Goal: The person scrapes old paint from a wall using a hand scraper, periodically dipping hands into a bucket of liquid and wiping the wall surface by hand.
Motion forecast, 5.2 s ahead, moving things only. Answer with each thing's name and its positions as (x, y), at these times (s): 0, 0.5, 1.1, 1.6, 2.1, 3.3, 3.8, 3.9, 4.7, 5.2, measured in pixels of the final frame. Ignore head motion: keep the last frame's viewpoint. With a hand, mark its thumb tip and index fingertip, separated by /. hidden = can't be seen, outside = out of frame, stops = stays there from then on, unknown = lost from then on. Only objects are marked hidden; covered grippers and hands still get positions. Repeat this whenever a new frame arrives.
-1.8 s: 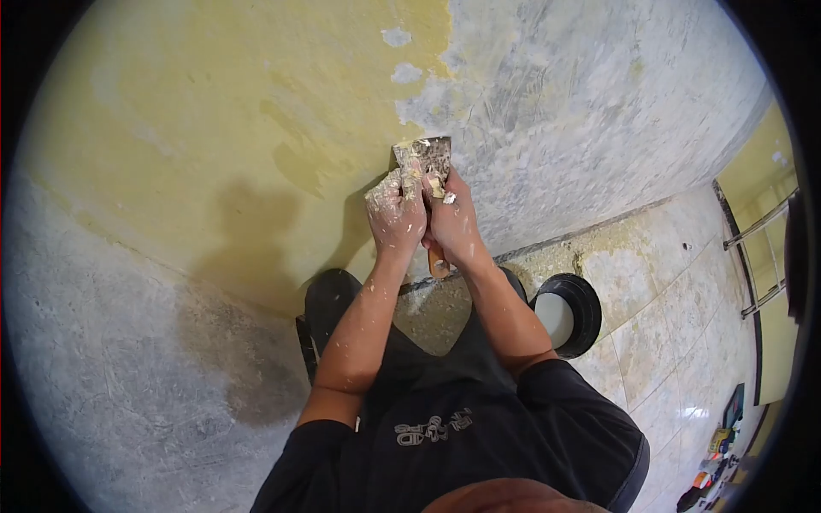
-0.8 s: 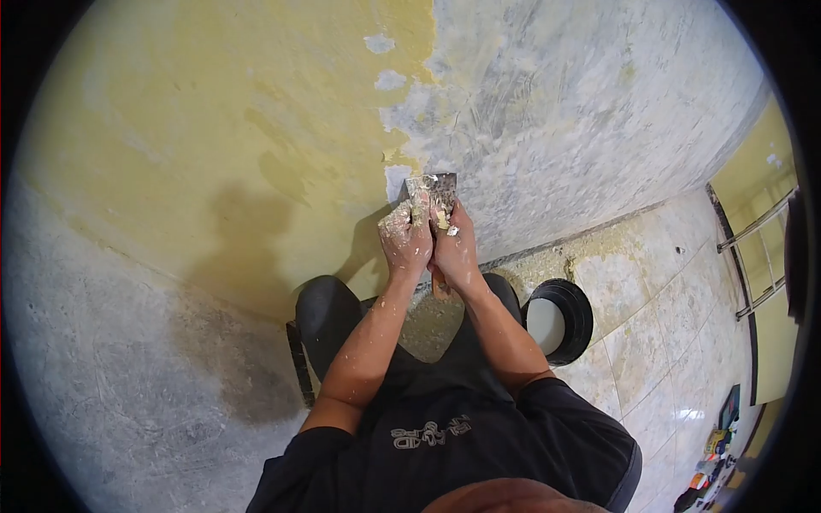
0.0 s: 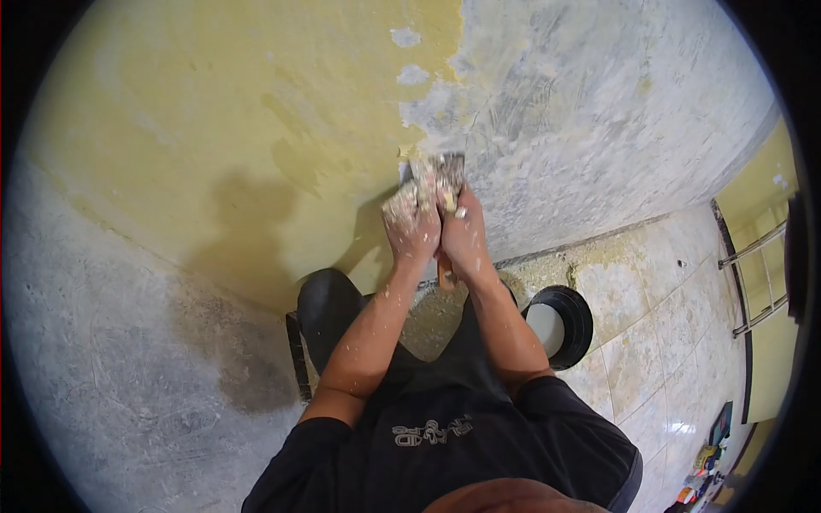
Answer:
metal paint scraper with wooden handle: (441, 201) (435, 219) (431, 211) (425, 252) (430, 241) (451, 218) (453, 218) (450, 215) (437, 258) (429, 302)
left hand: (430, 179)/(430, 193) (425, 192)/(424, 200) (421, 197)/(421, 204) (418, 234)/(416, 243) (424, 232)/(426, 240) (446, 209)/(443, 220) (447, 200)/(445, 209) (444, 198)/(443, 208) (423, 236)/(438, 261) (419, 282)/(425, 292)
right hand: (443, 189)/(437, 183) (431, 202)/(425, 201) (429, 204)/(424, 193) (423, 242)/(421, 233) (428, 233)/(426, 224) (454, 211)/(447, 202) (454, 204)/(447, 200) (449, 206)/(445, 198) (435, 245)/(432, 246) (433, 294)/(430, 293)

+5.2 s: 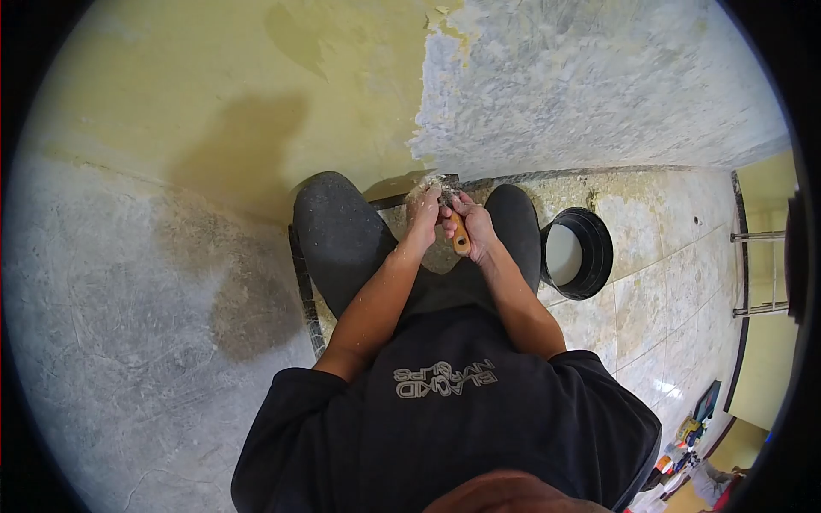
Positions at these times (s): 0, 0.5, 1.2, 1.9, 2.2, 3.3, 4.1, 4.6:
metal paint scraper with wooden handle: (448, 208) (442, 178) (443, 168) (439, 164) (438, 152) (437, 113) (439, 117) (441, 122)
left hand: (437, 186)/(443, 196) (434, 166)/(436, 173) (427, 153)/(441, 162) (420, 146)/(430, 157) (421, 132)/(427, 143) (432, 104)/(424, 110) (429, 91)/(429, 109) (430, 96)/(428, 113)
right hand: (453, 199)/(450, 197) (440, 172)/(436, 174) (441, 162)/(441, 163) (429, 157)/(432, 152) (436, 144)/(435, 143) (433, 112)/(435, 112) (438, 108)/(433, 111) (439, 116)/(437, 123)

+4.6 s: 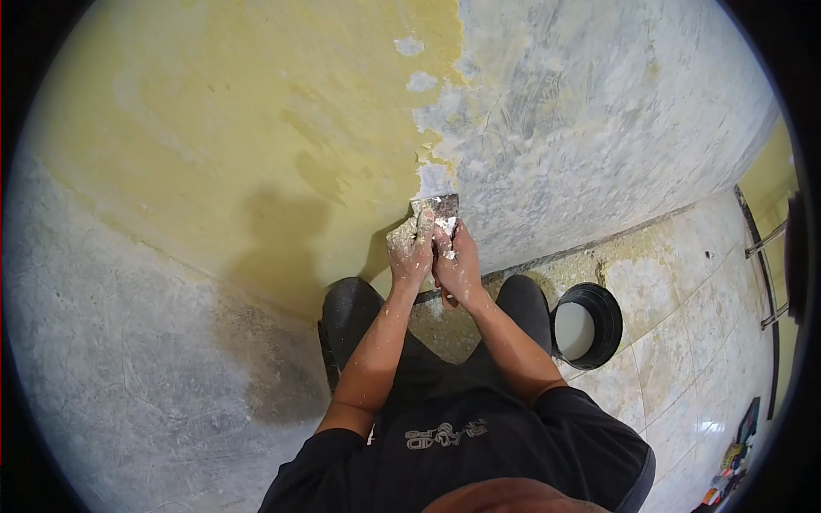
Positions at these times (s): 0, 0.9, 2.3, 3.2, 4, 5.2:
metal paint scraper with wooden handle: (440, 235) (438, 214) (442, 210) (450, 177) (465, 192) (439, 215)
left hand: (429, 214)/(430, 227) (425, 189)/(432, 206) (429, 178)/(430, 196) (442, 147)/(441, 165) (449, 165)/(452, 180) (426, 194)/(431, 208)
right hand: (437, 231)/(437, 236) (434, 211)/(437, 200) (438, 198)/(436, 198) (448, 182)/(442, 173) (464, 184)/(466, 173) (438, 208)/(438, 199)

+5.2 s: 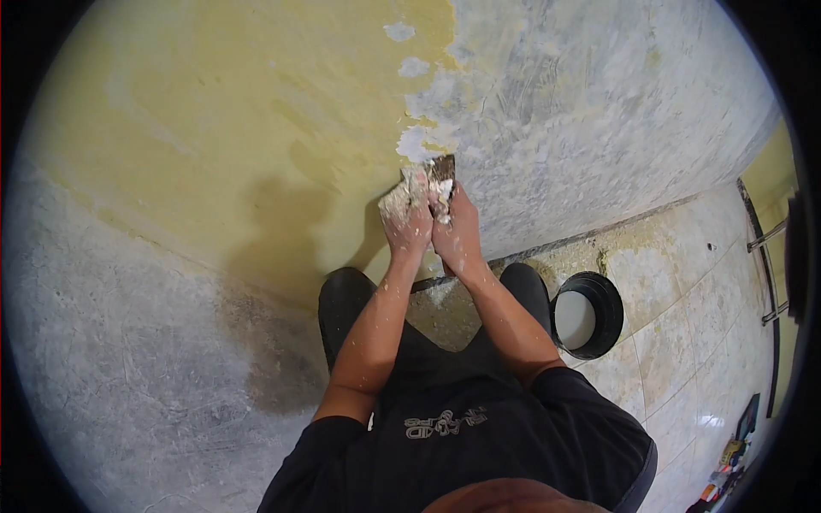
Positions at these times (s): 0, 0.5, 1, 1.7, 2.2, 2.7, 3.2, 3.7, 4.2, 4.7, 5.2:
metal paint scraper with wooden handle: (436, 201) (437, 215) (430, 196) (435, 208) (436, 209) (438, 220) (440, 202) (436, 201) (454, 193) (460, 184) (464, 190)
left hand: (422, 180)/(427, 195) (423, 190)/(431, 209) (419, 169)/(426, 187) (427, 184)/(433, 204) (429, 186)/(431, 199) (427, 190)/(431, 205) (434, 185)/(432, 193) (424, 182)/(426, 193) (446, 164)/(445, 182) (448, 160)/(445, 168) (447, 164)/(457, 181)
right hand: (434, 195)/(434, 186) (436, 213)/(439, 204) (428, 195)/(430, 188) (433, 201)/(436, 192) (433, 208)/(435, 197) (432, 214)/(435, 207) (435, 202)/(436, 191) (430, 201)/(434, 194) (451, 189)/(452, 183) (454, 184)/(457, 176) (460, 189)/(462, 183)

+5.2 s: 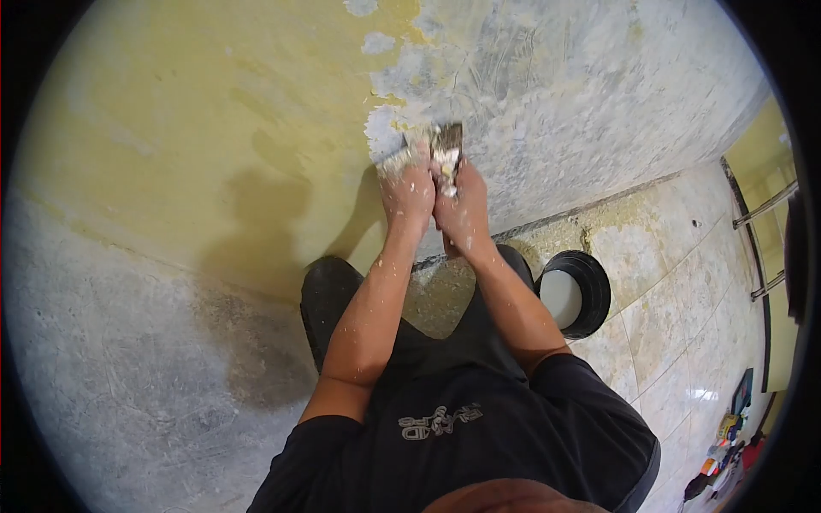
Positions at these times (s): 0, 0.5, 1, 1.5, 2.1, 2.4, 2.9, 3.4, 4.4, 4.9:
metal paint scraper with wooden handle: (439, 171) (441, 182) (432, 164) (443, 163) (448, 162) (461, 252) (446, 270) (429, 255) (419, 231) (419, 231)
left hand: (419, 145)/(432, 162) (422, 151)/(429, 154) (414, 155)/(426, 168) (427, 145)/(435, 162) (421, 157)/(426, 167) (422, 281)/(425, 271) (438, 260)/(438, 260) (422, 251)/(418, 237) (406, 223)/(421, 230) (407, 227)/(414, 234)
right hand: (434, 170)/(436, 163) (435, 175)/(438, 166) (432, 163)/(436, 161) (440, 155)/(439, 158) (438, 165)/(438, 173) (459, 254)/(457, 252) (447, 264)/(442, 267) (433, 248)/(425, 252) (415, 228)/(414, 231) (416, 233)/(414, 238)

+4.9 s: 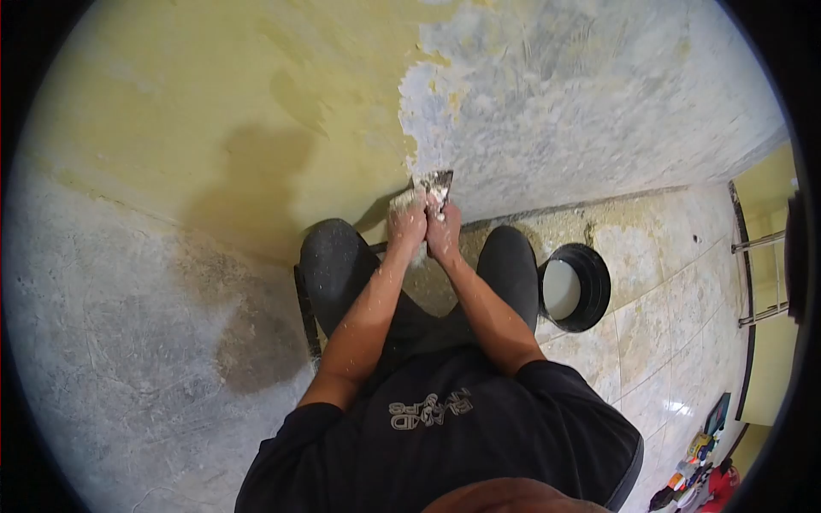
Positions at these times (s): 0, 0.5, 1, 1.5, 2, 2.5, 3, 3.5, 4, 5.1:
metal paint scraper with wooden handle: (431, 203) (433, 203) (430, 203) (430, 193) (431, 190) (432, 180) (432, 186) (433, 188) (436, 172) (428, 180)
left hand: (419, 196)/(425, 205) (421, 191)/(427, 202) (419, 196)/(427, 205) (419, 186)/(424, 196) (420, 175)/(427, 186) (424, 178)/(425, 188) (425, 180)/(427, 188) (423, 171)/(417, 180) (430, 165)/(428, 175) (419, 166)/(413, 174)
right hand: (428, 204)/(425, 209) (430, 198)/(426, 206) (428, 199)/(427, 205) (427, 190)/(427, 196) (426, 185)/(422, 190) (431, 184)/(426, 194) (429, 182)/(426, 190) (427, 178)/(425, 194) (432, 172)/(427, 178) (428, 175)/(419, 179)

